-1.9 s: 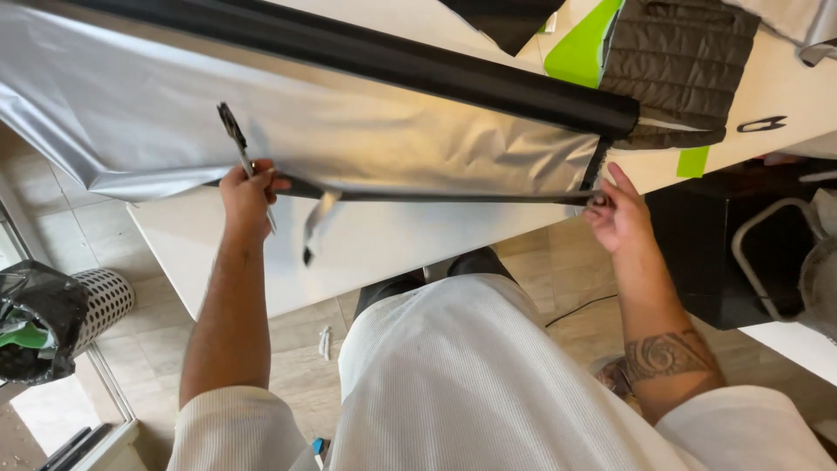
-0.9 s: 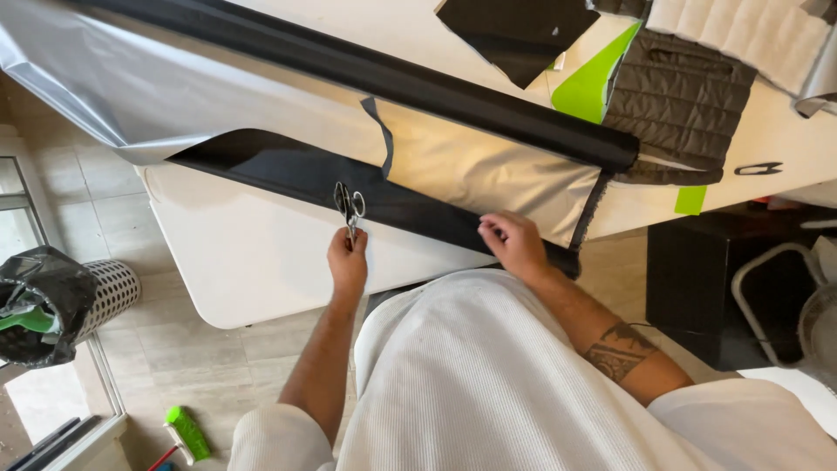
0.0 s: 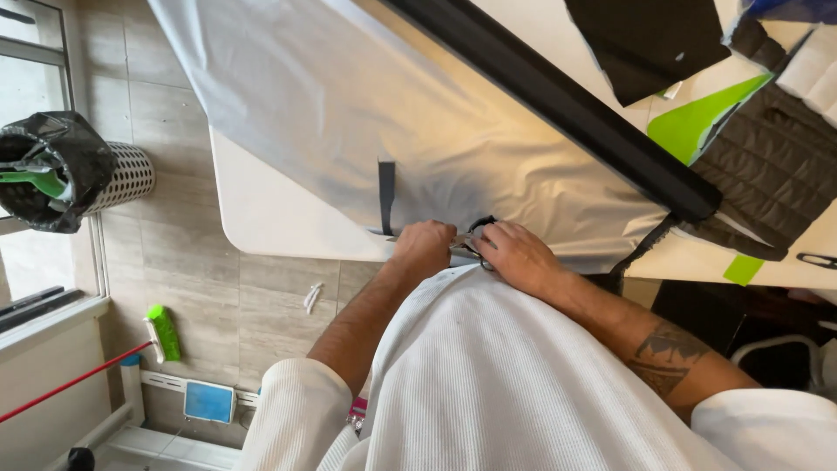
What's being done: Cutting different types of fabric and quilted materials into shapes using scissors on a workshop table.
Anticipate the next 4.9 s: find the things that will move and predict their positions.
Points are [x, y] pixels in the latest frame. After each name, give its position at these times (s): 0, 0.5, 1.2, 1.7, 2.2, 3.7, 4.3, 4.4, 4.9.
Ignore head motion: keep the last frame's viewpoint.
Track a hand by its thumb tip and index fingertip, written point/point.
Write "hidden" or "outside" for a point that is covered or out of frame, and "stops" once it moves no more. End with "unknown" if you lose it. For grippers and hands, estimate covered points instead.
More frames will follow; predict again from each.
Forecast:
large metal scissors: [458, 241] [458, 246] [423, 267] [423, 258] [507, 193] [571, 216] [667, 252] [678, 265] [677, 266]
roll of black and silver fabric: [425, 124] [414, 148] [433, 147] [392, 148] [407, 118] [418, 134] [404, 112] [419, 105] [449, 98]
narrow black and silver fabric strip: [387, 194] [387, 194] [364, 261] [398, 265] [491, 232] [714, 101] stops
left hand: [445, 249]/[451, 243] [424, 263]/[408, 232] [379, 268]/[377, 275] [384, 275]/[385, 283] [500, 246]/[497, 251] [374, 246]/[346, 237] [284, 155]/[248, 158] [271, 145]/[226, 141] [278, 27]/[284, 29]
right hand: [491, 251]/[485, 243] [487, 269]/[477, 238] [443, 283]/[449, 282] [431, 287]/[435, 268] [484, 230]/[487, 215] [558, 247]/[583, 215] [626, 262]/[659, 255] [632, 269]/[663, 268] [634, 268]/[650, 274]

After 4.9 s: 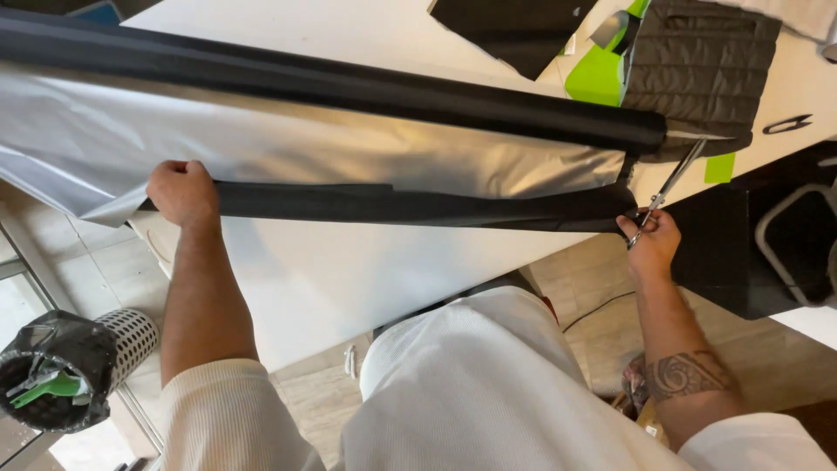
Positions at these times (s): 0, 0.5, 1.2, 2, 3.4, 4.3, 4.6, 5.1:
large metal scissors: [659, 199] [640, 187] [662, 173] [426, 29] [433, 48] stops
roll of black and silver fabric: [373, 150] [392, 143] [386, 145] [341, 172] [364, 192] [392, 193] [395, 201] [401, 198]
left hand: [187, 170]/[193, 168] [231, 110]/[199, 89] [429, 210]/[422, 210] [419, 240]/[413, 253] [389, 289]/[379, 292] [473, 297]/[458, 302] [479, 305]/[463, 311] [512, 313]/[495, 307]
right hand: [621, 215]/[639, 214] [603, 203]/[630, 199] [625, 194]/[648, 191] [446, 67]/[446, 41] [503, 182]/[506, 136] [509, 182]/[499, 119] [518, 179]/[509, 125] [457, 74]/[455, 35]

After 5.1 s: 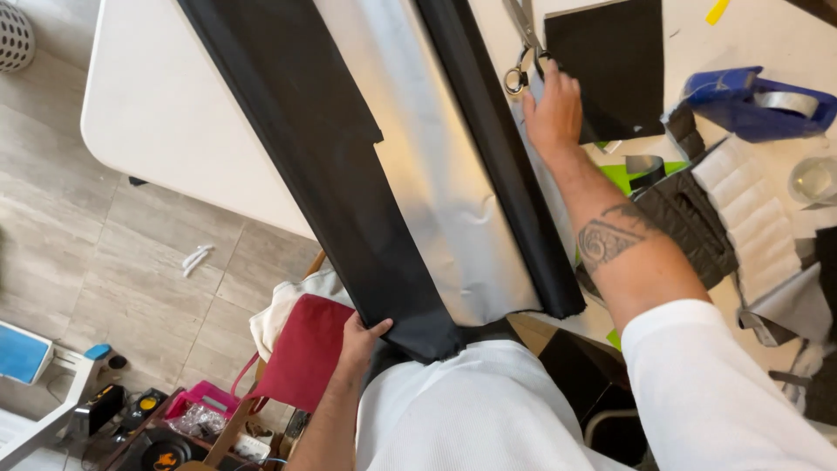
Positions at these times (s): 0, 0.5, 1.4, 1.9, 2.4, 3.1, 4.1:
large metal scissors: [530, 42] [526, 52] [531, 270] [477, 305] [449, 308] [499, 313] [523, 307]
roll of black and silver fabric: [392, 144] [392, 161] [412, 187] [418, 215] [421, 222] [427, 213] [437, 210]
left hand: [391, 320]/[381, 305] [391, 327]/[380, 313] [411, 324]/[392, 307] [416, 341]/[398, 326] [415, 337]/[399, 327] [417, 331]/[413, 332] [444, 338]/[433, 334]
right hand: [526, 90]/[552, 59] [527, 82]/[540, 75] [507, 308]/[522, 268] [451, 326]/[468, 303] [425, 323]/[442, 305] [471, 323]/[491, 310] [494, 319]/[516, 308]

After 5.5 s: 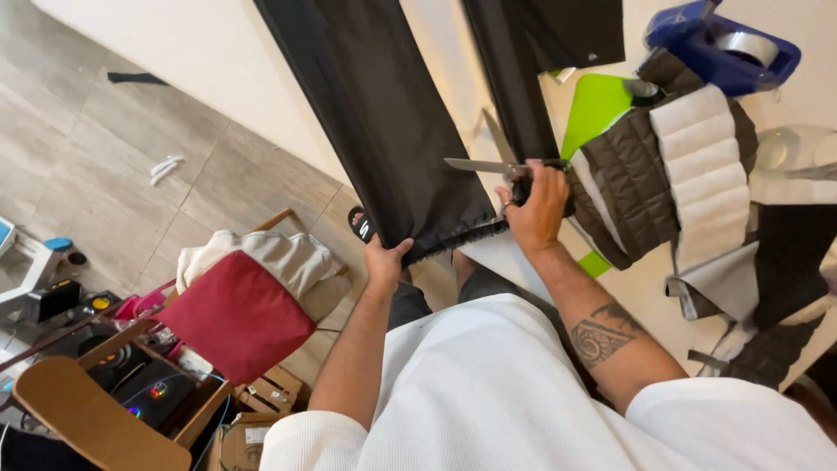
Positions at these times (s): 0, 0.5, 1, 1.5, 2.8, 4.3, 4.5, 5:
large metal scissors: [507, 167] [443, 87] [464, 92] [467, 121] [477, 231] [499, 231] [500, 229] [507, 224]
roll of black and silver fabric: [405, 111] [400, 102] [415, 106] [413, 119] [422, 132] [449, 150] stops
left hand: [412, 237]/[396, 231] [419, 236]/[400, 230] [422, 246]/[410, 236] [420, 248]/[405, 237] [418, 246]/[399, 232] [432, 242]/[419, 242] [419, 244]/[404, 244] [492, 233]/[485, 238]
right hand: [495, 187]/[529, 161] [446, 119]/[457, 97] [470, 124]/[476, 103] [468, 150]/[477, 131] [496, 233]/[481, 207] [507, 252]/[506, 219] [506, 251]/[507, 219] [505, 251]/[513, 222]

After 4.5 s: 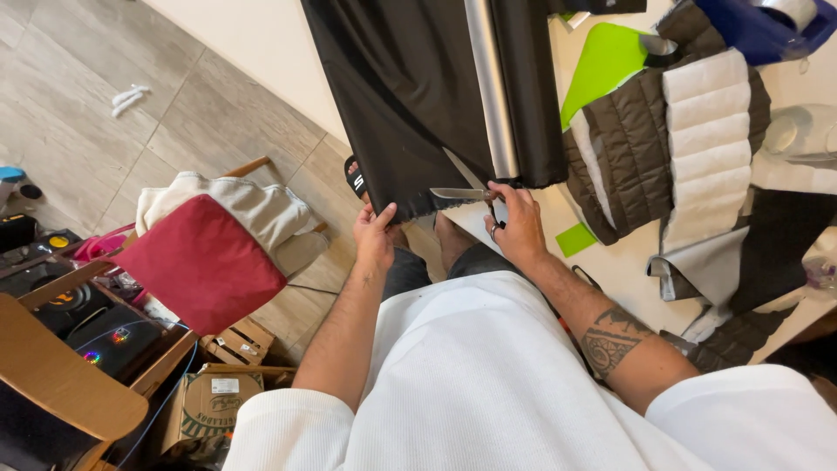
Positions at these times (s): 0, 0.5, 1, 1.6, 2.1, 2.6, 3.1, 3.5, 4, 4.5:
large metal scissors: [484, 194] [491, 190] [526, 219] [490, 204] [499, 196] [512, 250] [490, 222] [491, 217] [490, 214] [489, 197]
roll of black and silver fabric: [438, 98] [436, 103] [436, 108] [431, 114] [432, 114] [435, 116] [432, 118] [436, 123] stops
left hand: [396, 203]/[380, 203] [474, 198]/[467, 203] [475, 199]/[464, 205] [462, 196]/[462, 203] stops
right hand: [487, 219]/[492, 184] [486, 218]/[498, 187] [515, 250]/[525, 222] [478, 227]/[490, 197] [487, 225]/[500, 198] [518, 282]/[512, 275] [484, 251]/[483, 243] [486, 248]/[485, 244] [485, 243]/[485, 241] [483, 229]/[485, 227]

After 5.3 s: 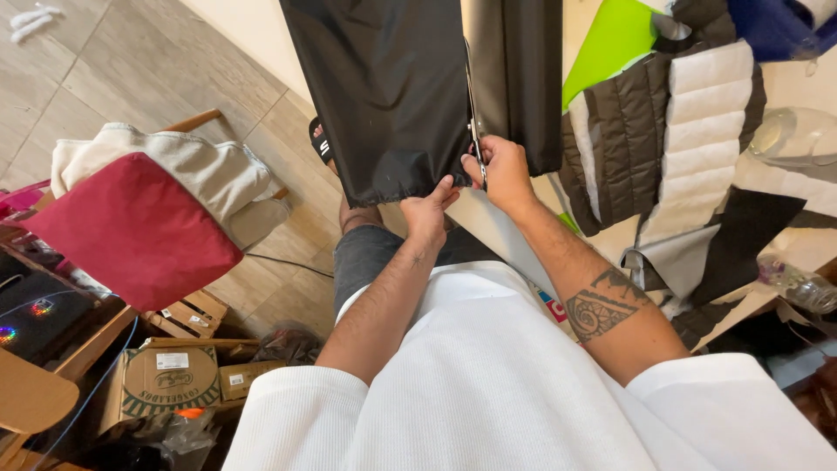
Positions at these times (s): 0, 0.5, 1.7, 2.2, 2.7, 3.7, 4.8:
large metal scissors: [473, 128] [474, 92] [472, 65] [472, 63] [475, 66] outside outside
roll of black and silver fabric: [425, 92] [424, 88] [426, 84] [419, 61] stops
left hand: [451, 176]/[448, 185] [453, 174]/[449, 181] [455, 177]/[442, 174] [459, 197]/[455, 182] [461, 152]/[443, 102] [468, 161]/[456, 107] [470, 160]/[458, 103]
right hand: [464, 160]/[468, 162] [465, 129]/[468, 133] [465, 103]/[469, 108] [464, 103]/[468, 106] [468, 103]/[469, 104] outside/[570, 2] [545, 4]/[542, 6]

